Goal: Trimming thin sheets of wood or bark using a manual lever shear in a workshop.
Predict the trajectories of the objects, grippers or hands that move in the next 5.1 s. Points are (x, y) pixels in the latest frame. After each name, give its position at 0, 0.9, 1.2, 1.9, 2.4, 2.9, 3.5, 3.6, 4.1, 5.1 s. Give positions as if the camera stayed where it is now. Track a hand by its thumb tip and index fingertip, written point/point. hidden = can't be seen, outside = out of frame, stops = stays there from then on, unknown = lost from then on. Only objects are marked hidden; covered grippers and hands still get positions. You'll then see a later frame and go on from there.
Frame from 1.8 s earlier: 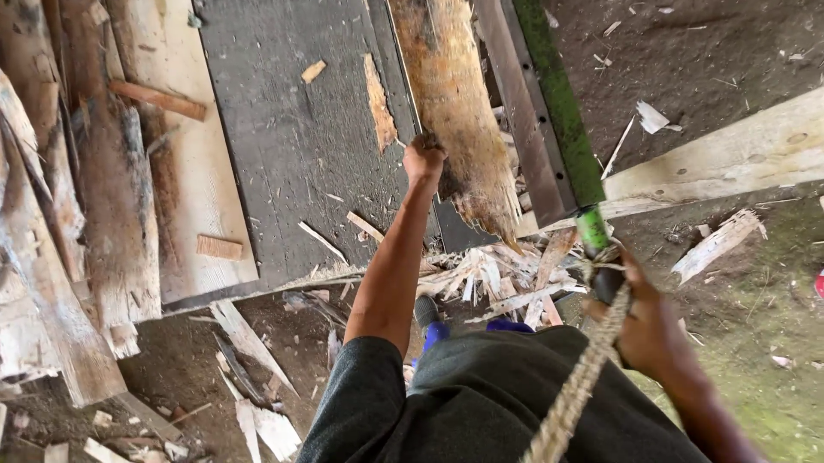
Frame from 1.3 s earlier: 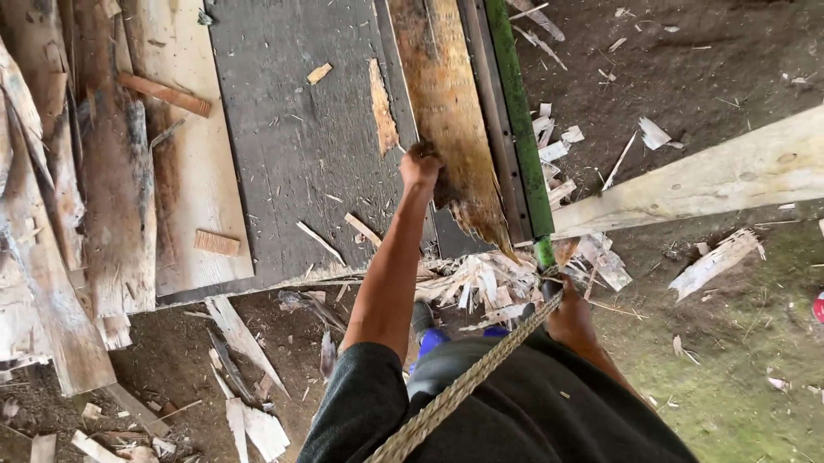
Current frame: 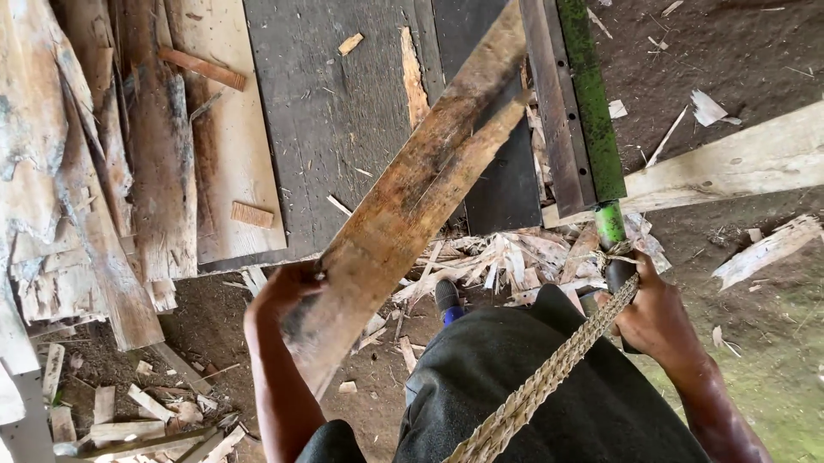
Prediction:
narrow wood veneer strip: (406, 199) (438, 148) (403, 153) (356, 65) (382, 108) (398, 116) (413, 111) (409, 121) (399, 120) (390, 156)
green shear lever with blade: (579, 116) (646, 95) (564, 106) (583, 92) (591, 99) (584, 85) (610, 73) (571, 91) (574, 85) (585, 111)
left hand: (326, 284)/(330, 268) (336, 153)/(331, 141) (347, 157)/(343, 142) (373, 165)/(367, 154) (361, 129)/(374, 130) (410, 133)/(405, 132) (419, 133)/(420, 134) (419, 135)/(419, 136) (399, 148)/(394, 143) (415, 273)/(412, 267)
right hand: (598, 290)/(623, 252) (663, 277)/(673, 250) (594, 281)/(607, 253) (617, 290)/(626, 250) (622, 294)/(635, 248) (616, 276)/(625, 234) (640, 278)/(654, 244) (599, 274)/(611, 246) (591, 274)/(603, 258) (611, 282)/(612, 272)

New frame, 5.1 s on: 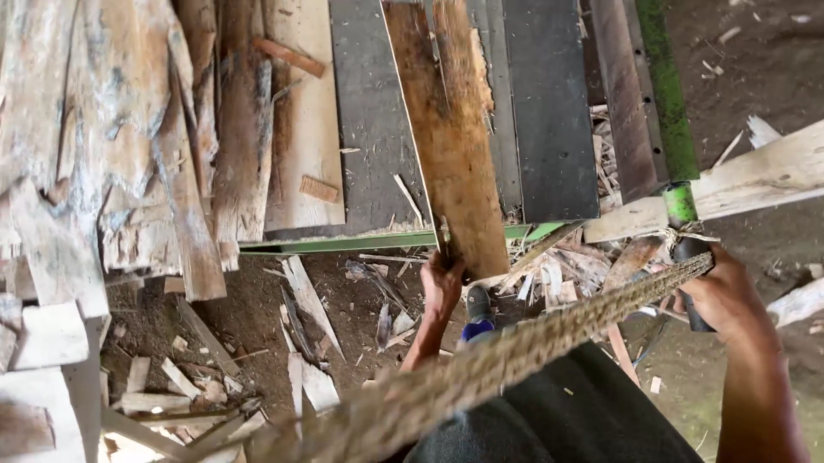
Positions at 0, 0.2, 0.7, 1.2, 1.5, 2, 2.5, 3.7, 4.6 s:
narrow wood veneer strip: (451, 141) (445, 136) (445, 189) (455, 195) (471, 184) (476, 190) (455, 141) (478, 137) (441, 180)
green shear lever with blade: (650, 103) (657, 103) (667, 116) (683, 101) (684, 107) (664, 98) (647, 99) (622, 123) (668, 112)
left hand: (460, 256)/(457, 250) (493, 262)/(474, 233) (453, 263)/(444, 260) (456, 274)/(449, 264) (423, 285)/(422, 275) (383, 253)/(363, 266) (368, 169)/(349, 169) (396, 132)/(361, 116) (414, 276)/(413, 257)
right hand: (665, 269)/(665, 262) (657, 263)/(661, 259) (661, 252)/(671, 245) (671, 256)/(679, 246) (673, 267)/(680, 249) (670, 280)/(673, 269) (672, 284)/(682, 246) (642, 295)/(640, 273) (736, 257)/(680, 250)

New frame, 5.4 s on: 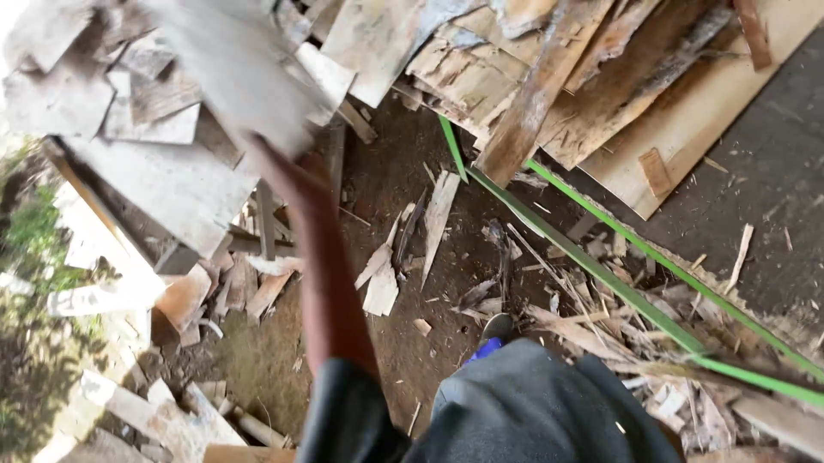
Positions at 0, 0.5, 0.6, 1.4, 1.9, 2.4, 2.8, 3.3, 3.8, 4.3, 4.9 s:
wide forked orange veneer sheet: outside outside outside outside outside outside (645, 37) (680, 74) outside outside outside
left hand: (244, 140)/(250, 137) (480, 179)/(457, 145) (489, 198)/(473, 164) (541, 88)/(545, 91) (578, 1)/(581, 14) (624, 95)/(624, 110) (583, 209)/(582, 217) (561, 210)/(571, 206) (685, 316)/(682, 307) (660, 331)/(659, 339) (656, 405)/(670, 410)
right hand: (623, 385)/(615, 386) (627, 314)/(614, 290) (629, 304)/(615, 279) (621, 302)/(603, 280) (607, 286)/(607, 274) (696, 133)/(657, 134) (653, 170)/(642, 179) (668, 248)/(683, 274) (783, 419)/(782, 414) (730, 458)/(749, 461) outside

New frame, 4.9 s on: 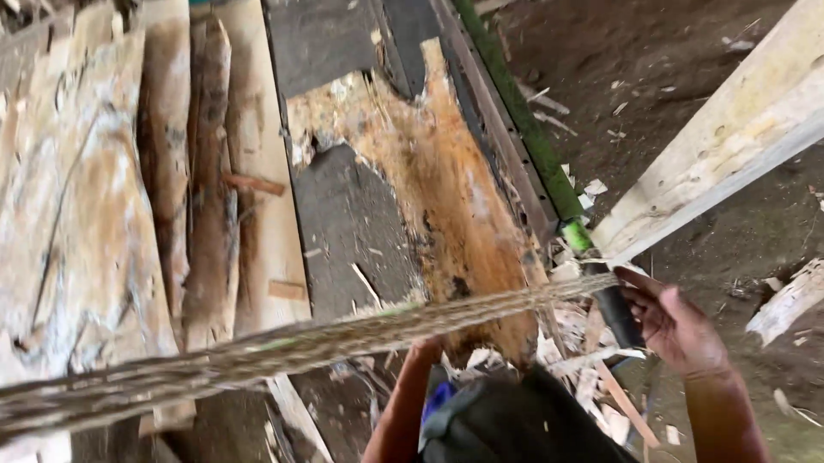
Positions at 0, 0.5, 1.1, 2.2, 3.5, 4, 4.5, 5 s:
green shear lever with blade: (515, 129) (538, 134) (543, 142) (527, 172) (535, 138) (539, 135) (542, 146) (551, 149)
wide forked orange veneer sheet: (448, 206) (464, 166) (466, 137) (465, 142) (446, 152) (435, 119) (398, 162) (403, 188)
left hand: (457, 320)/(467, 311) (475, 269)/(478, 270) (480, 237)/(475, 235) (466, 234)/(467, 232) (514, 283)/(491, 244) (482, 254)/(472, 228) (425, 291)/(409, 268) (428, 300)/(418, 283)
right hand: (660, 290)/(621, 275) (625, 306)/(622, 276) (615, 302)/(623, 270) (586, 307)/(593, 294) (615, 300)/(624, 281) (622, 303)/(632, 287) (618, 317)/(630, 290) (621, 298)/(623, 279)

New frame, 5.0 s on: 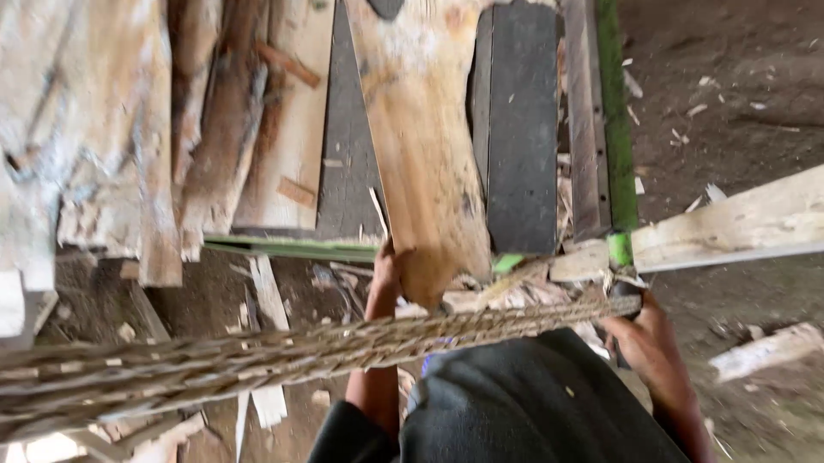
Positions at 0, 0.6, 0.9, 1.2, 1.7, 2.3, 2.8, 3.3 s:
wide forked orange veneer sheet: (422, 122) (420, 126) (419, 128) (424, 124) (415, 121) (408, 135) (410, 140) (401, 145)
left hand: (412, 248)/(407, 227) (416, 240)/(409, 224) (416, 236)/(410, 217) (418, 237)/(410, 216) (394, 264)/(393, 237) (395, 250)/(386, 227) (397, 249)/(389, 231) (380, 265)/(380, 247)

